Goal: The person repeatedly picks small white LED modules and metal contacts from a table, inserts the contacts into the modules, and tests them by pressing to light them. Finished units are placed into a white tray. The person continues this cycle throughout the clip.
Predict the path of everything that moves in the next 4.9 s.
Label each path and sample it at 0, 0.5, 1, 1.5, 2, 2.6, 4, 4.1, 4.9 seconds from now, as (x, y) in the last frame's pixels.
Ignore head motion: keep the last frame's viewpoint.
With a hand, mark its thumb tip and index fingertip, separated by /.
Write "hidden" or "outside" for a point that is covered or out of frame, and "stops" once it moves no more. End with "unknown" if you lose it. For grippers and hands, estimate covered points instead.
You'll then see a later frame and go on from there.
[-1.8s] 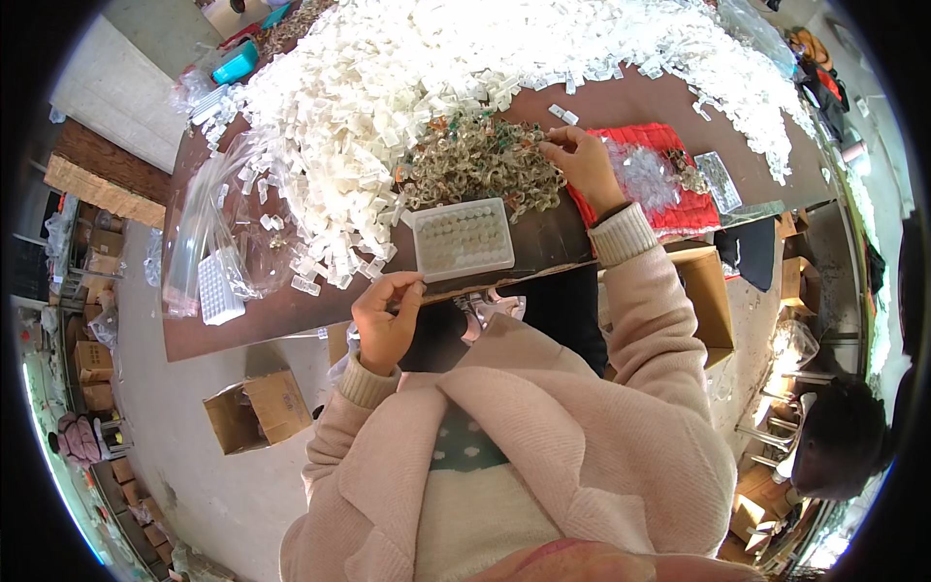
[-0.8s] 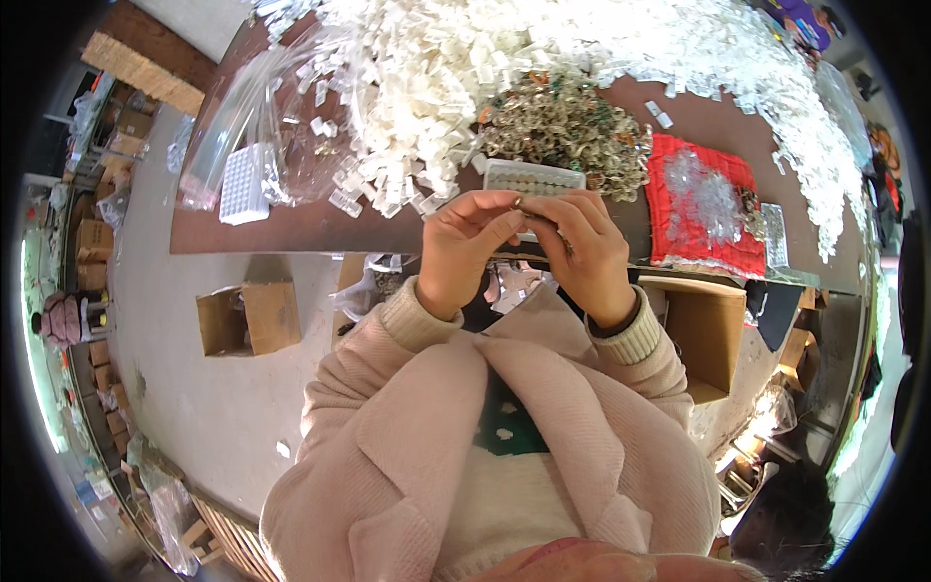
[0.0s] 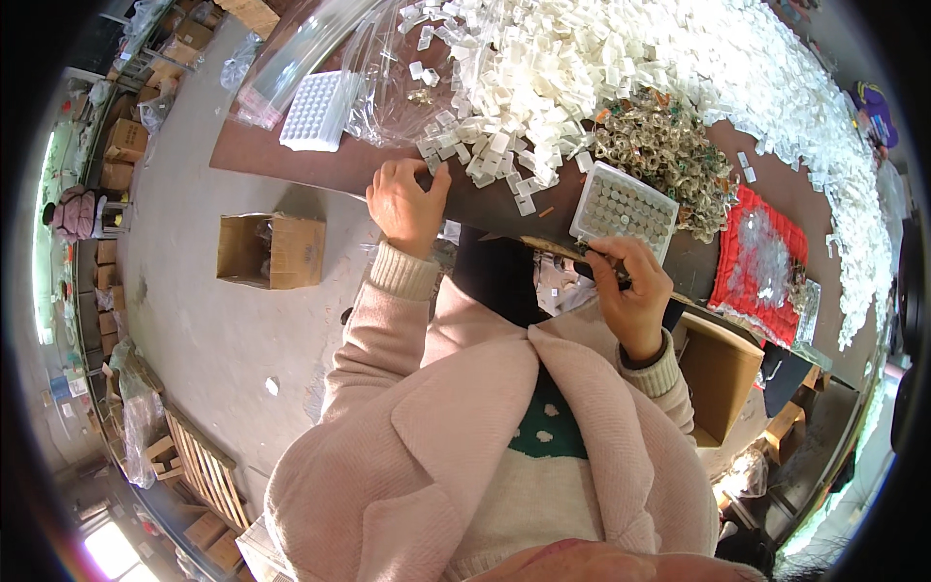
white hinged plastic battery case: (432, 160) (545, 214) (600, 232) (601, 234) (595, 222) (596, 213) (583, 220) stops
LED ornament with green circuit board: (611, 265) (578, 251) (609, 253) (600, 261) (591, 256) hidden hidden hidden (568, 283)
left hand: (442, 170)/(420, 172) (532, 239)/(535, 205) (585, 252)/(582, 234) (586, 257)/(583, 239) (578, 248)/(577, 228) (575, 240)/(578, 221) (571, 246)/(562, 225) (570, 243)/(559, 223) (557, 242)/(560, 231)
right hand: (595, 254)/(598, 244) (583, 264)/(586, 243) (621, 259)/(627, 247) (610, 273)/(615, 252) (596, 265)/(604, 241) (601, 260)/(606, 240) (598, 259)/(618, 234) (595, 259)/(615, 233) (586, 272)/(591, 255)

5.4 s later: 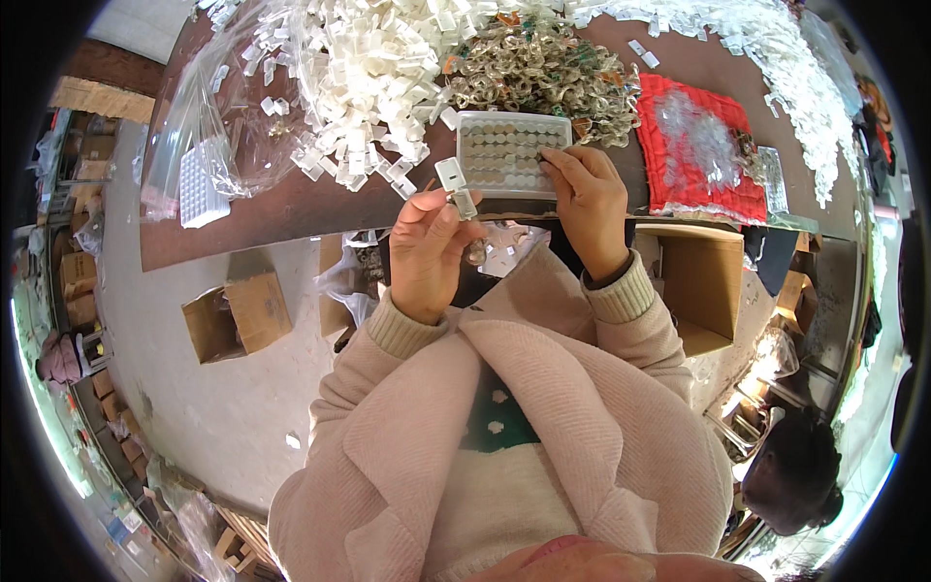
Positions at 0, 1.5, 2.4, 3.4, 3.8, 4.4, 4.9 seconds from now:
white hinged plastic battery case: (457, 189) (466, 195) (470, 188) (472, 204) (463, 202) (468, 210) (469, 212)
left hand: (442, 212)/(440, 196) (452, 215)/(453, 204) (452, 209)/(457, 197) (450, 197)/(466, 186) (441, 197)/(465, 188) (446, 204)/(457, 206) (459, 215)/(461, 204)
right hand: (555, 168)/(551, 153) (524, 184)/(512, 164) (491, 219)/(484, 202) (489, 221)/(480, 205) (483, 218)/(475, 201) (485, 223)/(479, 201) (480, 225)/(488, 214)

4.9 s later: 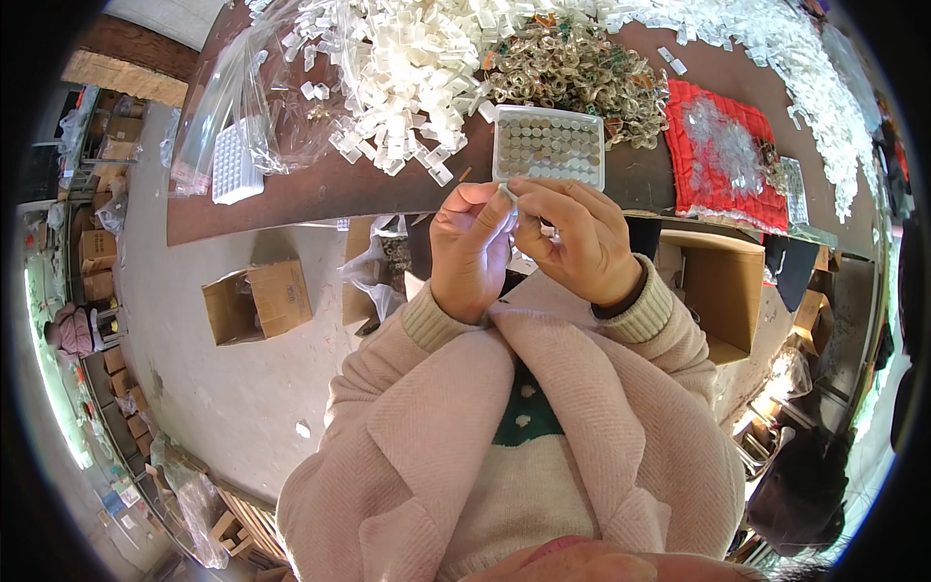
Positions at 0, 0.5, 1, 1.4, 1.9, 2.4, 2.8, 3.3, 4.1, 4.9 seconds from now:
white hinged plastic battery case: (506, 196) (495, 174) (505, 189) (510, 189) (496, 182) (477, 168) (472, 170) (466, 172) (507, 200) (509, 201)
LED ornament with green circuit board: (514, 240) (512, 229) (510, 236) (510, 234) (506, 232) (499, 230) (492, 229) (500, 237) (511, 248) (514, 243)
left hand: (495, 200)/(498, 190) (481, 199)/(476, 186) (503, 215)/(487, 198) (512, 221)/(495, 200) (497, 209)/(476, 192) (471, 200)/(462, 185) (460, 201)/(455, 191) (447, 195)/(455, 183) (477, 198)/(497, 181) (484, 207)/(498, 189)
right hand: (516, 209)/(526, 196) (512, 214)/(542, 184) (525, 222)/(542, 194) (534, 221)/(545, 196) (518, 226)/(534, 196) (501, 212)/(510, 193) (505, 202)/(525, 173) (483, 216)/(494, 179) (519, 220)/(515, 195) (524, 210)/(521, 185)

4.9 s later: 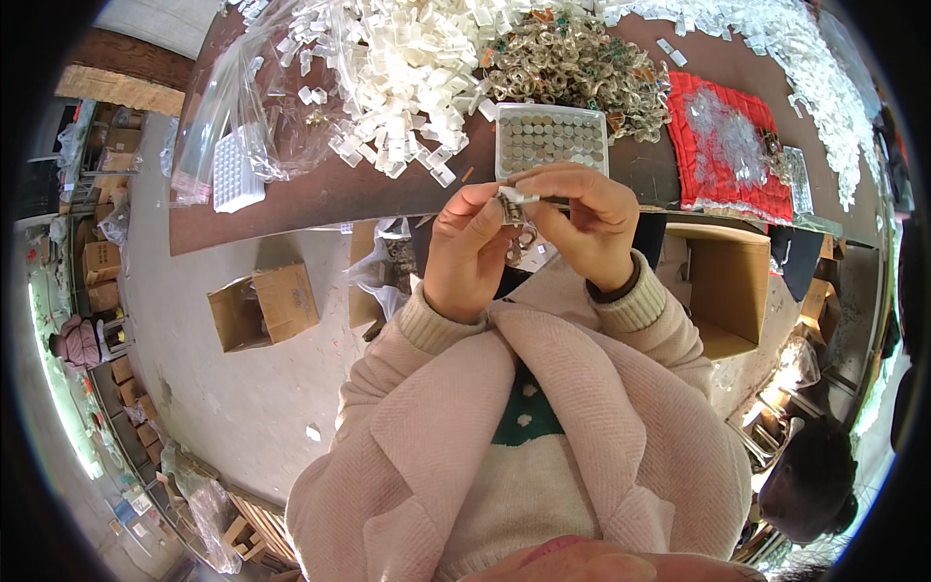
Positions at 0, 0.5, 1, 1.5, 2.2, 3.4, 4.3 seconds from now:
white hinged plastic battery case: (514, 201) (501, 203) (491, 202) (545, 232) (551, 223) (548, 212) (525, 208)
LED ornament with green circuit board: (519, 243) (517, 254) (509, 258) (537, 275) (547, 264) (526, 255) (528, 246)
left hand: (488, 208)/(501, 189) (481, 197)/(509, 178) (470, 197)/(496, 180) (529, 218)/(545, 214) (538, 212)/(551, 207) (529, 211)/(538, 198) (512, 203)/(532, 189)
right hand: (529, 210)/(524, 185) (521, 224)/(517, 207) (510, 222)/(508, 205) (690, 198)/(694, 187) (722, 180)/(726, 174) (578, 239)/(557, 213) (627, 156)/(626, 142)

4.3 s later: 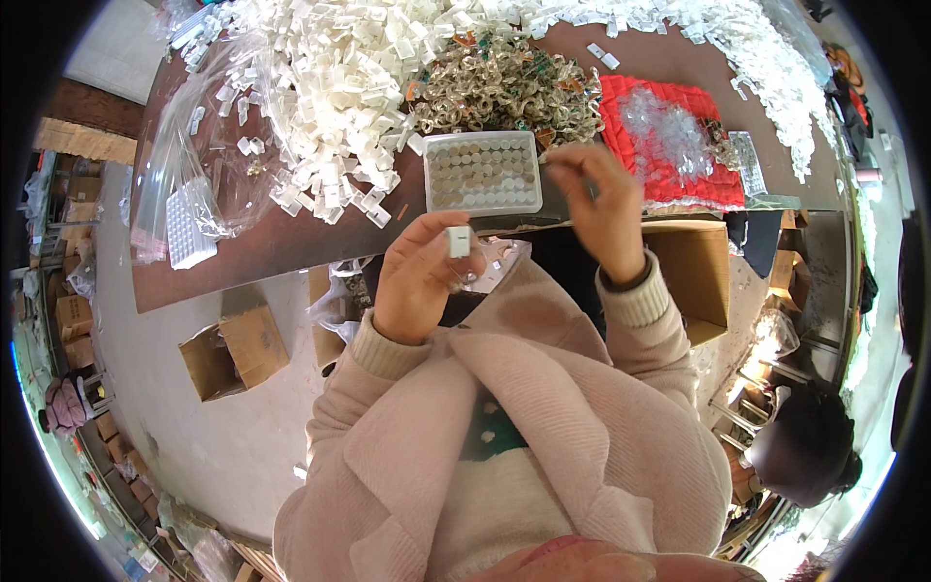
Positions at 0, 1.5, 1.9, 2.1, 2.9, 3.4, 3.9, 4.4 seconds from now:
white hinged plastic battery case: (458, 242) hidden hidden hidden (379, 226) (370, 250) (362, 262) (375, 262)
white hinged plastic battery case: (372, 211) (372, 211) (372, 211) (339, 213) (403, 188) (383, 207) (375, 222) (382, 216)
LED ornament with green circuit board: hidden (458, 227) (452, 232) (447, 238) (412, 198) (413, 220) (408, 246) (417, 257)
left hand: (444, 239)/(464, 221) (375, 229)/(374, 218) (359, 216)/(357, 207) (350, 214)/(343, 206) (410, 211)/(400, 188) (400, 232)/(385, 213) (406, 246)/(376, 233) (396, 243)/(378, 232)
right hand: (558, 173)/(555, 160) (477, 238)/(465, 222) (471, 240)/(463, 231) (466, 240)/(459, 230) (421, 199)/(416, 182) (434, 219)/(429, 205) (422, 252)/(409, 232) (423, 243)/(429, 226)

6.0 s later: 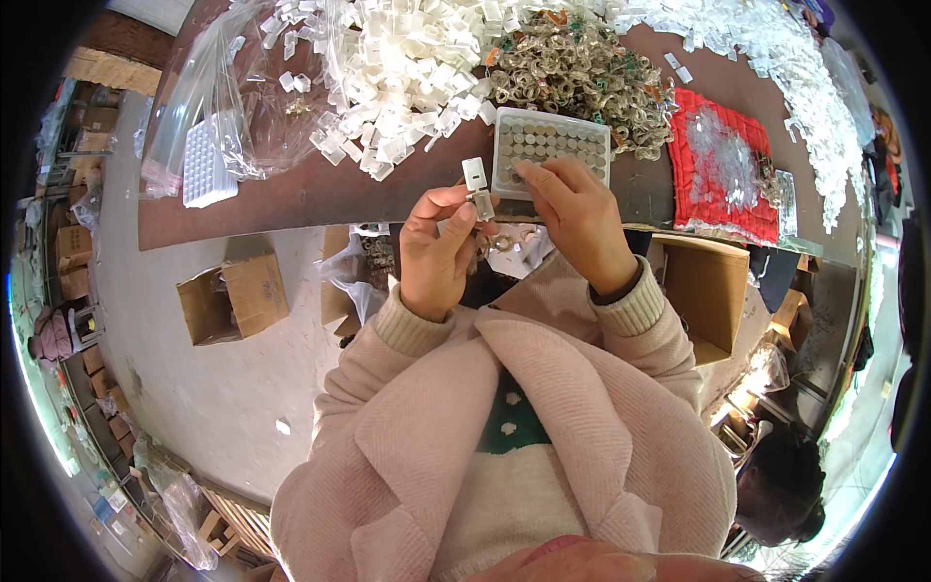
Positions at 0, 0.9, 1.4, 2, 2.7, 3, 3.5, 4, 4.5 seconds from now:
white hinged plastic battery case: (479, 189) (502, 184) (494, 184) (488, 188) (500, 193) (508, 208) (498, 209) (497, 216) (535, 230)
LED ornament with green circuit board: (499, 242) (515, 247) (503, 248) (503, 244) (510, 261) (516, 267) (500, 259) (499, 266) (529, 275)
left hand: (465, 207)/(464, 191) (487, 210)/(489, 192) (479, 211)/(481, 197) (472, 206)/(473, 195) (475, 212)/(484, 196) (483, 218)/(496, 204) (473, 204)/(504, 188) (476, 205)/(504, 197) (520, 219)/(533, 216)
right hand: (537, 196)/(530, 178) (526, 221)/(515, 190) (507, 233)/(494, 197) (521, 192)/(515, 179) (515, 211)/(518, 179) (518, 206)/(522, 186) (513, 229)/(511, 217) (519, 251)/(520, 227) (713, 203)/(718, 194)

